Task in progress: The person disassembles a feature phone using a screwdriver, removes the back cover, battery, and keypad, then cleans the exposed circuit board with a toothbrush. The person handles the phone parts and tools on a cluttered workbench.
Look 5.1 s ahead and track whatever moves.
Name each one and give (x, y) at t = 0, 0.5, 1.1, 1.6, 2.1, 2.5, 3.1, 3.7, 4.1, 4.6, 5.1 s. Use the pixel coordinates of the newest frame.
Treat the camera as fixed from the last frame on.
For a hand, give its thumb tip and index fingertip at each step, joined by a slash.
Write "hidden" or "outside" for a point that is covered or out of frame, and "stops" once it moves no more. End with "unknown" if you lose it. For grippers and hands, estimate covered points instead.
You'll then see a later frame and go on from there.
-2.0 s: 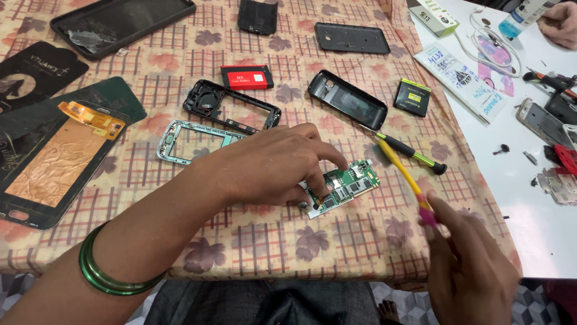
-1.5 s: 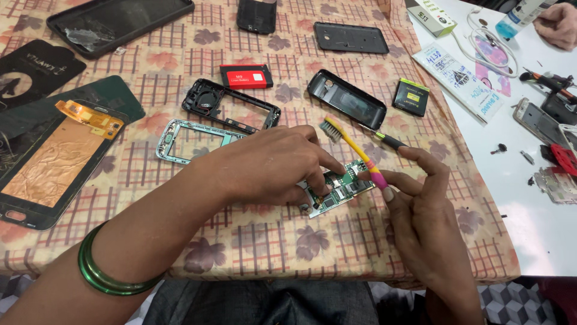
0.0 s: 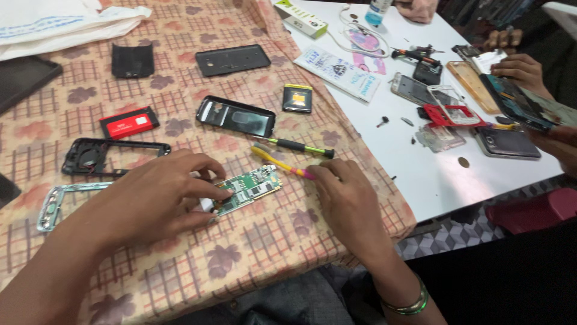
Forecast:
yellow and pink toothbrush: (302, 172) (297, 172) (303, 168) (292, 172) (302, 203) (297, 218) (304, 224) (303, 230) (321, 208) (309, 173) (288, 144)
left hand: (211, 223)/(227, 199) (203, 213)/(223, 192) (207, 209)/(224, 191) (206, 210)/(230, 189) (210, 211)/(223, 197) (212, 211)/(222, 199) (215, 210)/(225, 196) (216, 210)/(221, 198) (219, 212)/(221, 187) (222, 211)/(218, 180) (222, 209)/(219, 174)
right hand: (316, 184)/(311, 169) (319, 185)/(310, 168) (319, 181)/(315, 166) (309, 192)/(304, 175) (323, 228)/(321, 206) (314, 245)/(310, 223) (319, 253)/(319, 232) (319, 257)/(317, 236) (332, 235)/(332, 214) (329, 193)/(322, 170) (286, 177)/(297, 167)

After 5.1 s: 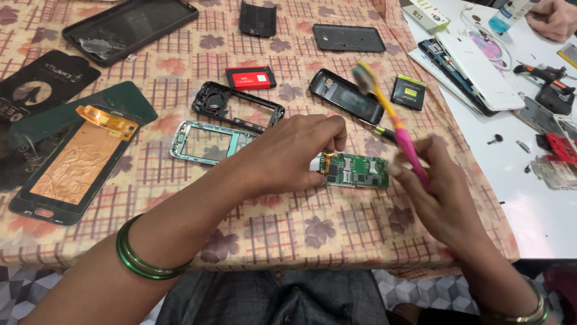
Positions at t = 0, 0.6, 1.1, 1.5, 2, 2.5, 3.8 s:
yellow and pink toothbrush: (400, 134) (378, 124) (379, 137) (454, 152) (412, 169) (390, 164) (400, 164)
phone circuit board with screen: (351, 170) (351, 170) (361, 172) (359, 179) (348, 179) stops
teal and silver phone front frame: (214, 144) (214, 144) (214, 144) (214, 144) (214, 144) (214, 144) (202, 145)
phone keypad: hidden hidden (247, 152) (247, 152) (247, 152) (247, 152) (221, 148)
left hand: (322, 181)/(332, 146) (331, 179)/(333, 140) (334, 169)/(337, 165) (330, 199)/(333, 186) (277, 121)/(289, 96) (224, 111)/(223, 93) (190, 173)/(207, 125)
right hand: (391, 166)/(405, 159) (368, 175)/(369, 150) (376, 183)/(384, 162) (452, 179)/(435, 180) (435, 191)/(432, 172) (390, 192)/(386, 165) (388, 207)/(383, 194)

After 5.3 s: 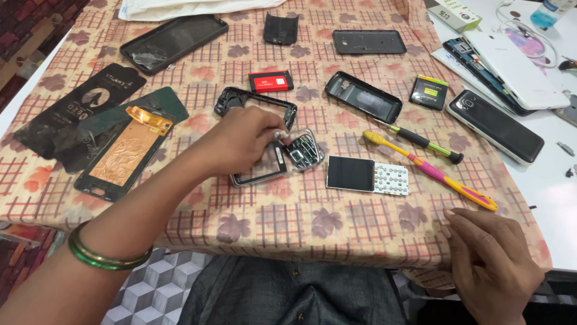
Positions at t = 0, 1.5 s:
teal and silver phone front frame: (269, 164) (296, 149)
phone keypad: (305, 151) (355, 131)
left hand: (279, 131)/(283, 137) (292, 148)/(303, 127)
right hand: (450, 226)/(453, 216) (361, 133)/(355, 126)

